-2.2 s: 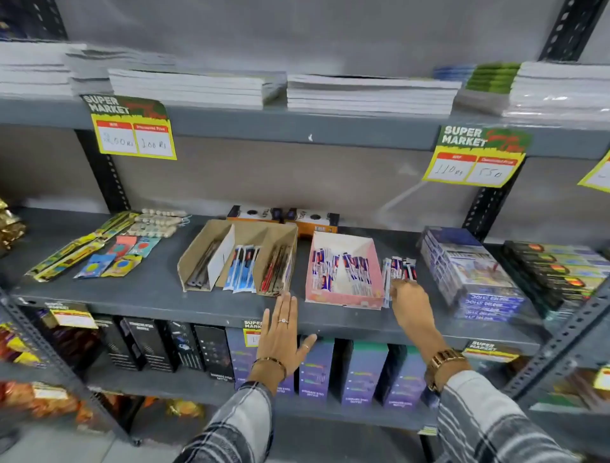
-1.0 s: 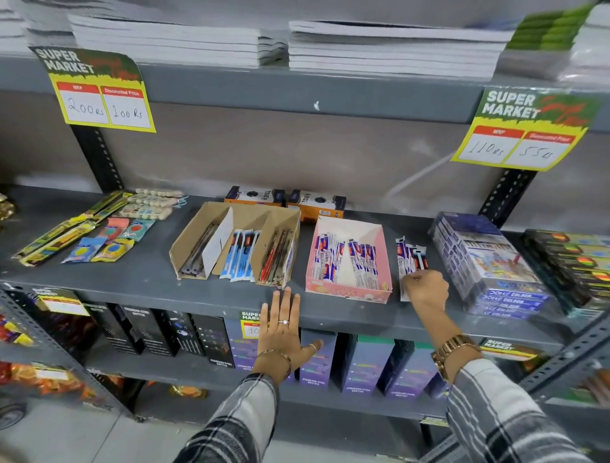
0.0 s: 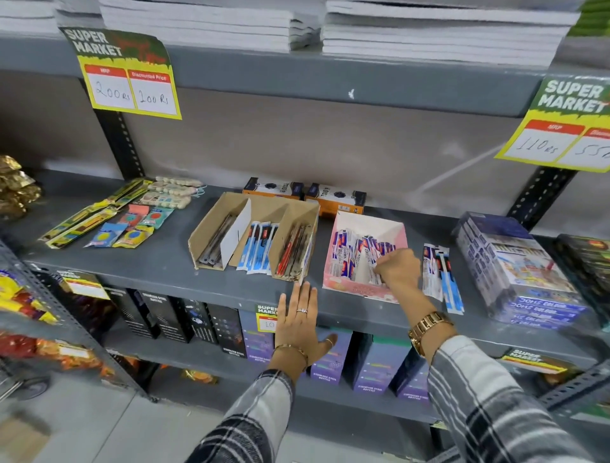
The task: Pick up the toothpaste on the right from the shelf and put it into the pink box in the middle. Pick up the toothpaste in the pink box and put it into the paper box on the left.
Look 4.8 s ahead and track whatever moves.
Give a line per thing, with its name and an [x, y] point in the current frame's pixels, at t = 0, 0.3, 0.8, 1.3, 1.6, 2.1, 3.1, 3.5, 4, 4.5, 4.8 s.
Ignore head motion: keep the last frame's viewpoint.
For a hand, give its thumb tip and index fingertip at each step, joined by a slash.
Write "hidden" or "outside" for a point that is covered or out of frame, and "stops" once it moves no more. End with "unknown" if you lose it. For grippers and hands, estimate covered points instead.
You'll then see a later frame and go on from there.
blue toothpaste packet: [451, 280] [451, 280] [451, 280] [461, 277] [458, 275] [451, 247] [232, 237] [232, 244] [235, 244] [240, 245] [240, 245]
left hand: [339, 358]/[307, 312] [341, 358]/[308, 311] [338, 337]/[310, 286] [338, 329]/[311, 279] [337, 329]/[311, 280] [330, 335]/[306, 285] [229, 308]/[210, 271] [232, 316]/[216, 292] [230, 315]/[212, 292] [233, 317]/[216, 296] [234, 319]/[217, 298]
right hand: [376, 262]/[386, 260] [371, 268]/[381, 263] [432, 257]/[425, 256] [448, 300]/[463, 301] [453, 292]/[464, 298] [422, 268]/[426, 267] [252, 241]/[252, 238] [254, 243]/[260, 240] [241, 274]/[246, 250] [243, 277]/[249, 254] [253, 268]/[248, 249]

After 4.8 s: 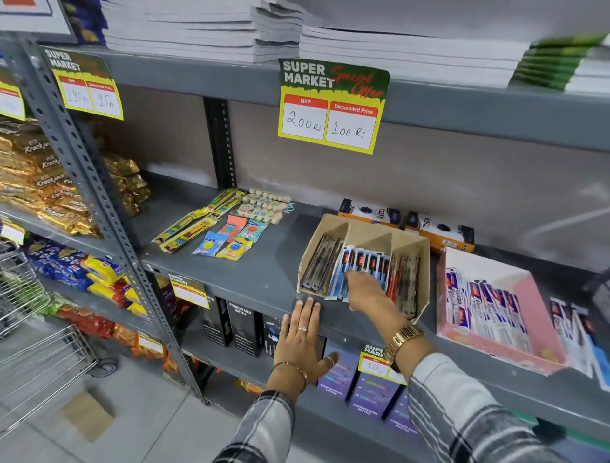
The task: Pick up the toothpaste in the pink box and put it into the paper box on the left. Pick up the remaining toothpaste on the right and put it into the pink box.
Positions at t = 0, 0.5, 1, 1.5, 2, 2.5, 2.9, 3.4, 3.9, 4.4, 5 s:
blue toothpaste packet: [592, 346] [592, 346] [592, 346] [592, 346] [599, 341] [579, 334] [598, 316] [434, 259] [354, 265] [348, 270] [345, 273]
left hand: [341, 355]/[314, 325] [346, 348]/[319, 298] [426, 378]/[417, 330] [474, 395]/[458, 341] [468, 395]/[457, 340] [470, 397]/[458, 341] [453, 385]/[441, 337] [363, 347]/[351, 308] [338, 335]/[328, 297] [339, 339]/[328, 298] [351, 345]/[336, 301]
right hand: [357, 300]/[348, 277] [397, 275]/[382, 255] [529, 313]/[515, 284] outside [605, 378]/outside outside [588, 352]/[598, 360] [442, 289]/[462, 302] [364, 283]/[362, 280] [358, 281]/[360, 275] [412, 267]/[408, 257]

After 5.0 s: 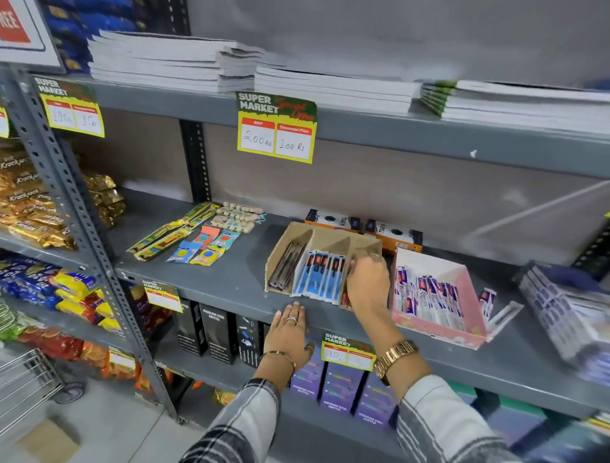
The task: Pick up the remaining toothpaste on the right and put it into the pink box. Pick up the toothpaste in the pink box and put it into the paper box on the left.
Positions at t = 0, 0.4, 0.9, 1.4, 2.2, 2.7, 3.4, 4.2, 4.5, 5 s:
white and purple toothpaste packet: [485, 306] [485, 306] [485, 306] [490, 313] [497, 308] [494, 278] [432, 300] hidden hidden hidden
white and purple toothpaste packet: [503, 320] [503, 320] [503, 320] [503, 320] [503, 320] [503, 320] [503, 320] [503, 320] [500, 311] [493, 308]
left hand: [314, 336]/[301, 298] [369, 352]/[360, 315] [407, 363]/[393, 319] [406, 366]/[393, 320] [406, 367]/[394, 319] [405, 365]/[396, 320] [404, 366]/[395, 319] [404, 366]/[394, 320] [416, 370]/[406, 324] [418, 374]/[407, 326]
right hand: [361, 261]/[359, 254] [434, 321]/[430, 302] [514, 328]/[508, 322] [501, 330]/[514, 330] [506, 334]/[506, 341] [502, 310]/[494, 306] [442, 303]/[454, 300] [493, 305]/[489, 309] [507, 333]/[515, 337] [512, 342]/[515, 346]

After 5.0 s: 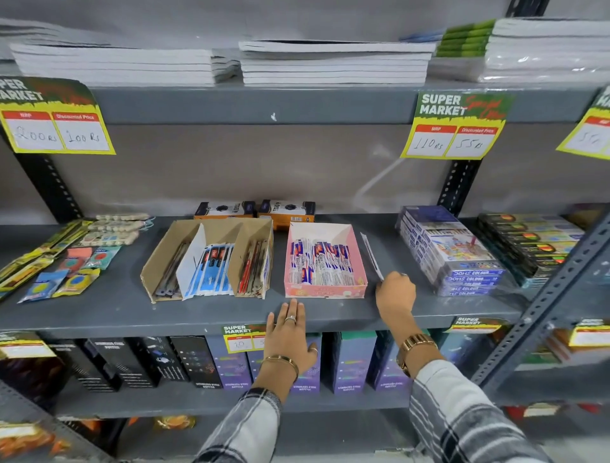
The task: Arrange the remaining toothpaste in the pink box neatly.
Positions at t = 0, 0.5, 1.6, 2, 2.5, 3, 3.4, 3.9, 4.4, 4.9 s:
white and purple toothpaste packet: [372, 257] [391, 254] [294, 261] [283, 260] hidden hidden hidden hidden hidden hidden
white and purple toothpaste packet: [307, 264] [307, 264] [307, 264] [307, 264] [307, 264] [307, 266] [324, 235] [341, 216] [324, 246] [321, 261]
left hand: [314, 336]/[299, 295] [312, 334]/[299, 295] [293, 336]/[287, 295] [292, 337]/[287, 295] [290, 336]/[289, 293] stops
right hand: [387, 282]/[392, 284] [397, 283]/[391, 279] [341, 270]/[350, 264] [333, 264]/[341, 258] [300, 276]/[317, 269] [303, 275]/[311, 272] [339, 225]/[339, 227] [359, 194]/[358, 190] [327, 220]/[333, 212] [315, 239]/[322, 235]

